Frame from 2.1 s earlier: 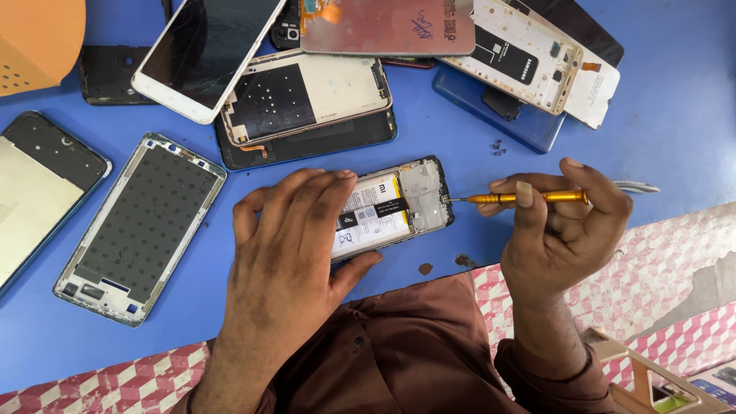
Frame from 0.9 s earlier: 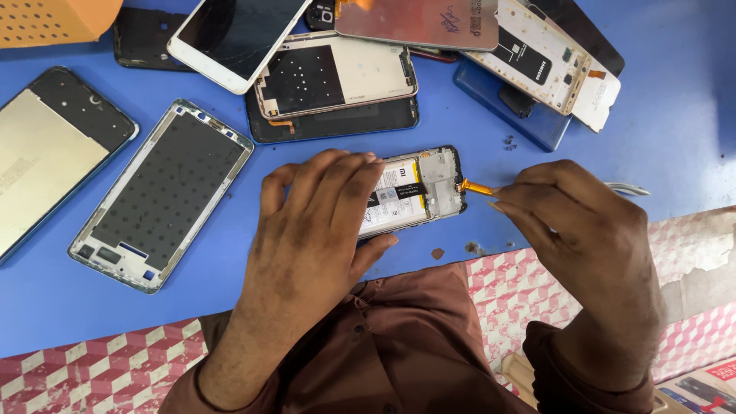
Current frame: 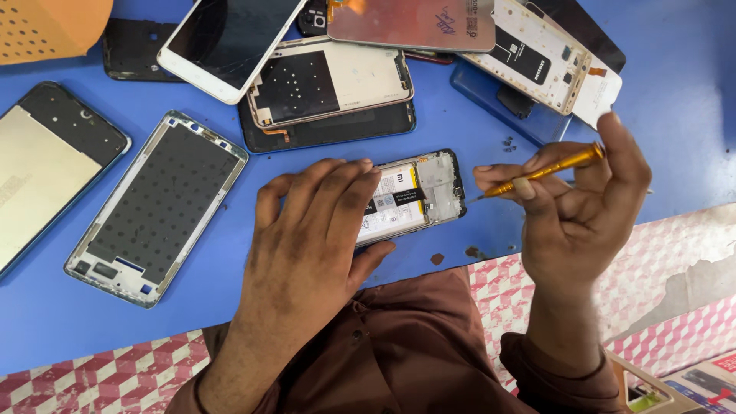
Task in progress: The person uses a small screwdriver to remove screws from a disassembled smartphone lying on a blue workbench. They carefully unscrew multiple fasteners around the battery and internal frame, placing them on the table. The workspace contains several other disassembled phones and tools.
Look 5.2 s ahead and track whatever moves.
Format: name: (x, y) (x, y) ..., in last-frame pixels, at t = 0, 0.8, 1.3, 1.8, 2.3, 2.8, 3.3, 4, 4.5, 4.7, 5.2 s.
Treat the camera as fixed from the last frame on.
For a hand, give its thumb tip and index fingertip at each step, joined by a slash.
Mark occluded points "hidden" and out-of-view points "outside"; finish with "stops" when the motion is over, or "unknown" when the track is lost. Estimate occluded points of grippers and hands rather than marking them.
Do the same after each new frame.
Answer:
small gold precision screwdriver: (536, 175) (524, 176) (516, 164) (520, 161) (598, 160) (549, 185) (529, 191) (527, 187) (529, 186) (529, 187) (591, 155)
right hand: (529, 176)/(603, 127) (516, 175)/(585, 145) (511, 163)/(576, 117) (516, 156)/(572, 123) (598, 152)/(686, 148) (541, 177)/(613, 154) (527, 188)/(593, 174) (526, 181)/(590, 165) (526, 182)/(591, 166) (531, 182)/(598, 165) (592, 149)/(664, 147)

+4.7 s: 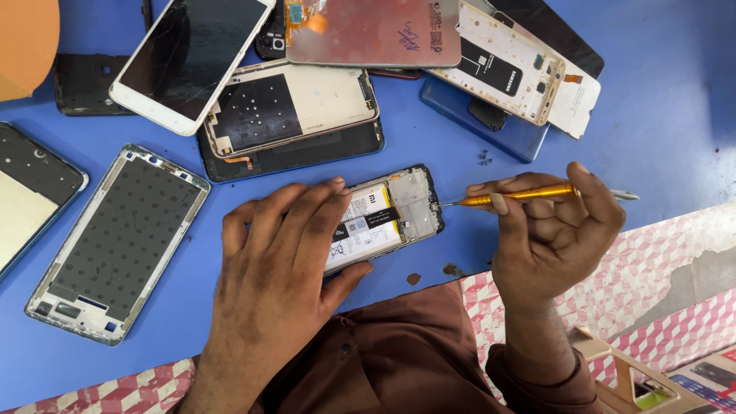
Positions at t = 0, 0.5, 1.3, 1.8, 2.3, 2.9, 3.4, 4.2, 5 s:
small gold precision screwdriver: (511, 197) (572, 162) (559, 161) (556, 156) (560, 163) (517, 199) (513, 198) stops
right hand: (513, 191)/(578, 174) (573, 156)/(644, 153) (556, 155)/(624, 144) (551, 149)/(615, 134) (564, 154)/(633, 143) (520, 191)/(583, 176) (515, 190)/(578, 178) (513, 197)/(576, 186) (518, 195)/(577, 189)

